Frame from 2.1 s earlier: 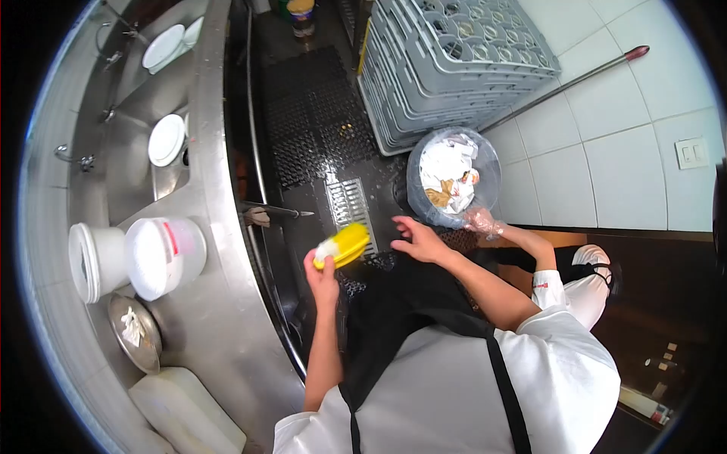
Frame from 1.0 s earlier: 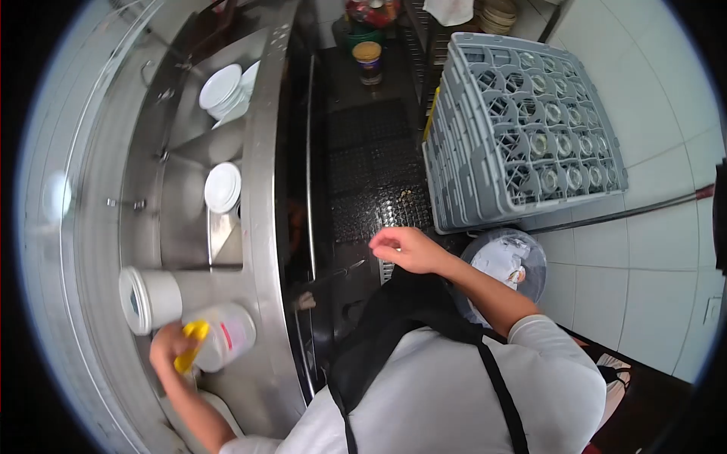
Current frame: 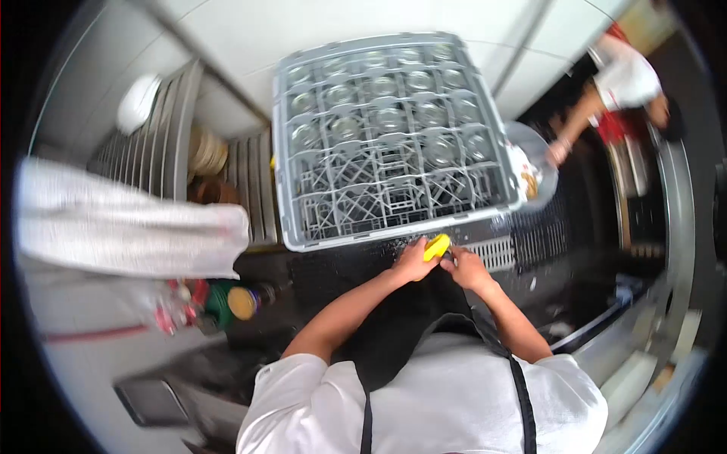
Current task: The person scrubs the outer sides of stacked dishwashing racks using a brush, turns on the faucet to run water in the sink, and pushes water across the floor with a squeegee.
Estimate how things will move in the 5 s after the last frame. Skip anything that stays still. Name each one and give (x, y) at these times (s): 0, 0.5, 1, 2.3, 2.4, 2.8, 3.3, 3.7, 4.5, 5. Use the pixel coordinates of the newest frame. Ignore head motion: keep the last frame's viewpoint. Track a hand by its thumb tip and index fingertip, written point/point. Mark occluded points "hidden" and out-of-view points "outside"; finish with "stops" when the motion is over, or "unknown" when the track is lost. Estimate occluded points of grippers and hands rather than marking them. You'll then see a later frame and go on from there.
yellow scrub brush: (436, 247) (498, 271) (433, 241) (449, 242) (404, 254) (380, 254) (371, 259) (371, 259) (437, 241) (396, 251)
left hand: (440, 260)/(425, 246) (502, 272)/(495, 263) (496, 216)/(506, 203) (451, 253)/(479, 241) (450, 251)/(470, 240) (452, 259)/(475, 243) (457, 248)/(485, 228) (452, 257)/(482, 246) (453, 254)/(484, 245) (453, 256)/(485, 240)
right hand: (443, 262)/(449, 250) (483, 267)/(505, 262) (426, 234)/(455, 247) (442, 237)/(458, 240) (397, 248)/(424, 250) (371, 252)/(398, 251) (362, 255)/(387, 256) (365, 255)/(385, 259) (433, 238)/(443, 243) (391, 247)/(410, 250)

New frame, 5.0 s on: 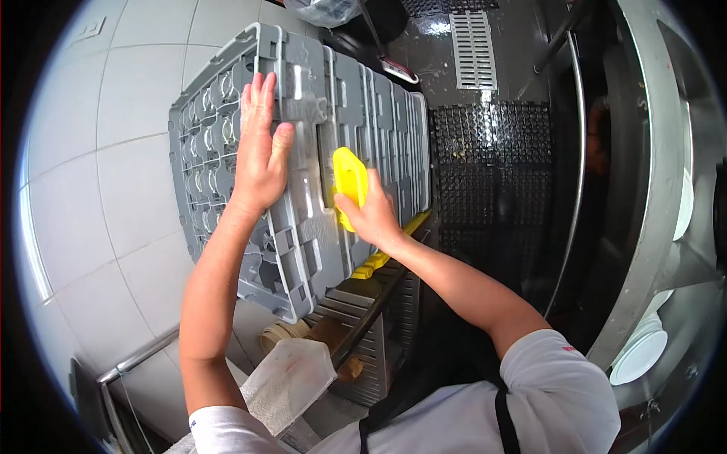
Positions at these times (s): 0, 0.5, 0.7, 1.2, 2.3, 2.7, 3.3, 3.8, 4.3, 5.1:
yellow scrub brush: (350, 186) (346, 163) (341, 103) (307, 192) (308, 242) (312, 245) (338, 266) hidden hidden (368, 89)
left hand: (294, 124)/(269, 76) (283, 119)/(264, 75) (289, 119)/(270, 74) (274, 209)/(253, 163) (269, 212)/(256, 166) (271, 208)/(256, 165) (288, 205)/(253, 167) (300, 141)/(240, 102) (302, 145)/(247, 103) (302, 130)/(246, 100)
right hand: (339, 194)/(355, 164) (335, 170)/(353, 146) (328, 112)/(351, 100) (297, 199)/(311, 178) (292, 251)/(312, 229) (298, 256)/(316, 232) (333, 279)/(352, 249) unknown

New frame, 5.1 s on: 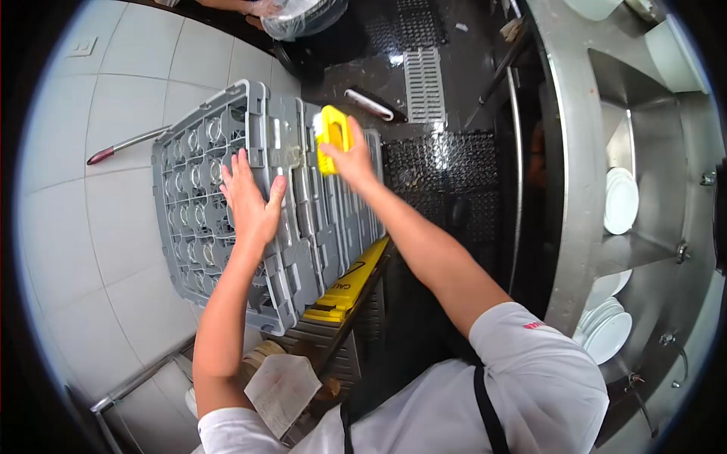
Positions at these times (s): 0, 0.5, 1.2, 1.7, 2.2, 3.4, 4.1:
yellow scrub brush: (332, 138) (320, 150) (337, 129) (337, 133) (341, 147) (341, 131) (349, 168)
left hand: (285, 177)/(238, 150) (291, 182)/(243, 150) (293, 187)/(240, 155) (287, 191)/(240, 155) (274, 187)/(243, 158) (267, 195)/(236, 165) (258, 194)/(234, 168)
right hand: (320, 147)/(348, 119) (311, 160)/(333, 133) (327, 134)/(350, 116) (328, 141)/(348, 123) (335, 150)/(353, 137) (335, 137)/(351, 124) (343, 169)/(359, 156)

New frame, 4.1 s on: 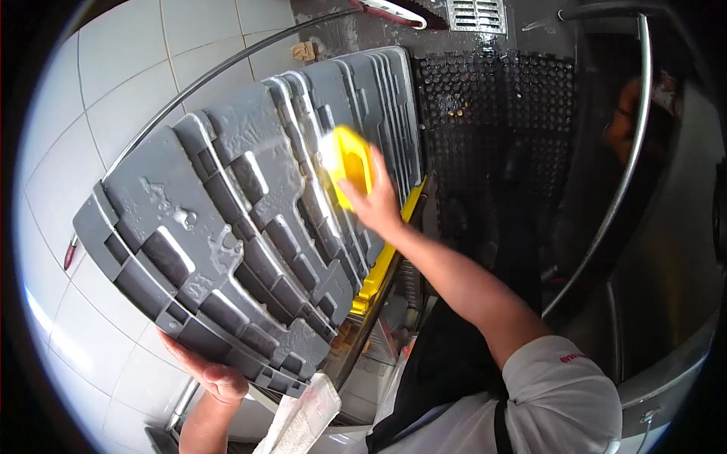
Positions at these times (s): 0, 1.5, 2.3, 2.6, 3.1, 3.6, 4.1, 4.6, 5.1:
yellow scrub brush: (350, 167) (304, 268) (336, 342) (345, 352) (335, 325) (331, 315) (338, 321) (357, 331) (334, 342)
left hand: (208, 378)/(162, 326) (213, 360)/(141, 308) (208, 360)/(147, 309) (209, 371)/(146, 314) (207, 363)/(141, 310) (207, 366)/(142, 313) (201, 367)/(143, 312) (195, 371)/(141, 309) (201, 374)/(145, 317)
right hand: (338, 175)/(366, 136) (291, 282)/(310, 243) (331, 349)/(344, 328) (336, 355)/(346, 336) (330, 335)/(343, 311) (322, 328)/(334, 300) (330, 332)/(346, 305) (348, 334)/(359, 312) (329, 352)/(339, 330)

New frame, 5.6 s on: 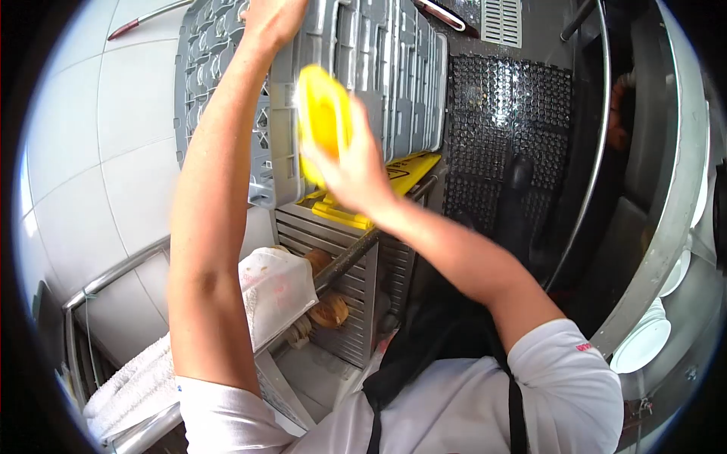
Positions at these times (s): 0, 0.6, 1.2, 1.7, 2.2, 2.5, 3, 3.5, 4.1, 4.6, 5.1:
yellow scrub brush: (323, 123) (301, 115) (321, 138) (315, 145) (314, 26) outside outside outside outside outside outside
right hand: (307, 146)/(339, 96) (291, 146)/(314, 90) (309, 160)/(336, 106) (307, 173)/(330, 120) (300, 40)/outside outside outside outside outside outside outside

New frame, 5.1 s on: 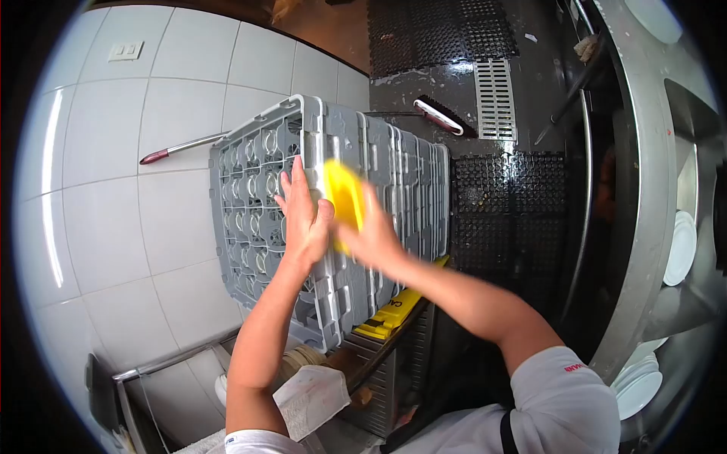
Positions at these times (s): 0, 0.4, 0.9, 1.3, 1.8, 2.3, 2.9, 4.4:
yellow scrub brush: (344, 203) (347, 180) (370, 210) (376, 149) (376, 154) (374, 139) (381, 149) (404, 151)
right hand: (335, 219)/(350, 175) (340, 196)/(359, 160) (362, 224)/(376, 189) (365, 158)/(388, 135) (368, 159)/(384, 132) (366, 147)/(384, 125) (373, 157)/(390, 134) (396, 156)/(412, 138)

